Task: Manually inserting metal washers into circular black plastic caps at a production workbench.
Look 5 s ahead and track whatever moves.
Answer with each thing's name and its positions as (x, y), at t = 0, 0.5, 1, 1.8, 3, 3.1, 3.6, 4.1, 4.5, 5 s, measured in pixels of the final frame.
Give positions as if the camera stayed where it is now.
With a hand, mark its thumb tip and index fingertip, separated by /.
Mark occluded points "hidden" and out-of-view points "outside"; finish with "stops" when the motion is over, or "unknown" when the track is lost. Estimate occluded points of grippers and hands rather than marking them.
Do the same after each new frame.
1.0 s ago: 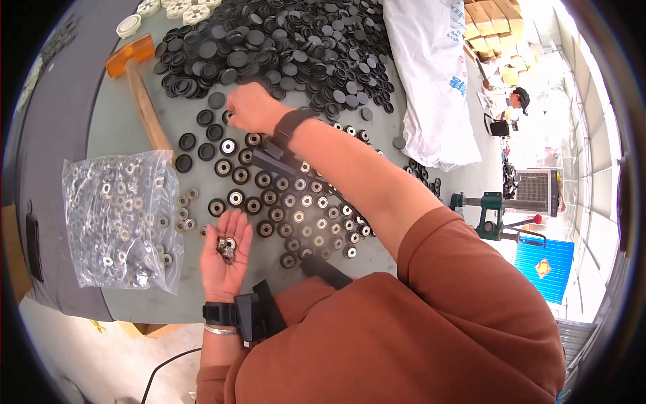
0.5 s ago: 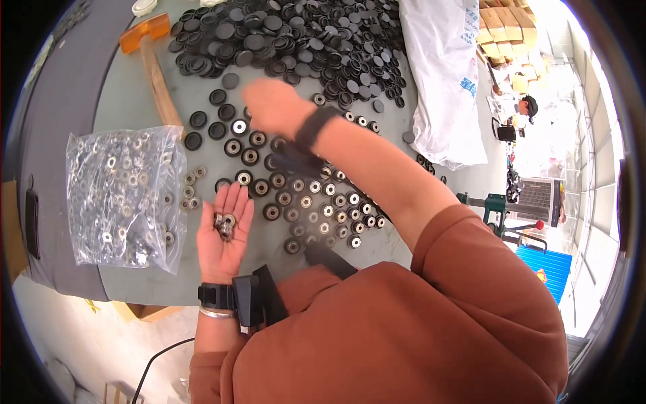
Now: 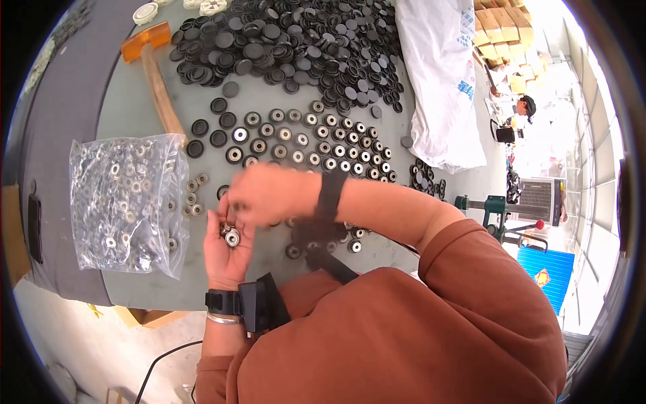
metal washer: hidden hidden hidden hidden hidden (222, 235) (195, 169) (191, 149) stops
left hand: (208, 210)/(227, 197) (219, 219)/(240, 213) (202, 213)/(229, 205) (204, 217)/(228, 206) (216, 226)/(224, 211) (208, 224)/(222, 209) (183, 223)/(208, 208) (201, 214)/(181, 208) (199, 203)/(190, 196) (195, 197)/(188, 192)
right hand: (240, 207)/(239, 198) (229, 124)/(231, 116) (235, 220)/(224, 212) (215, 115)/(218, 106) (221, 143)/(221, 134) (219, 143)/(219, 134) (204, 185)/(202, 177) (204, 172)/(198, 164) (206, 199)/(199, 189) (200, 191)/(195, 184)

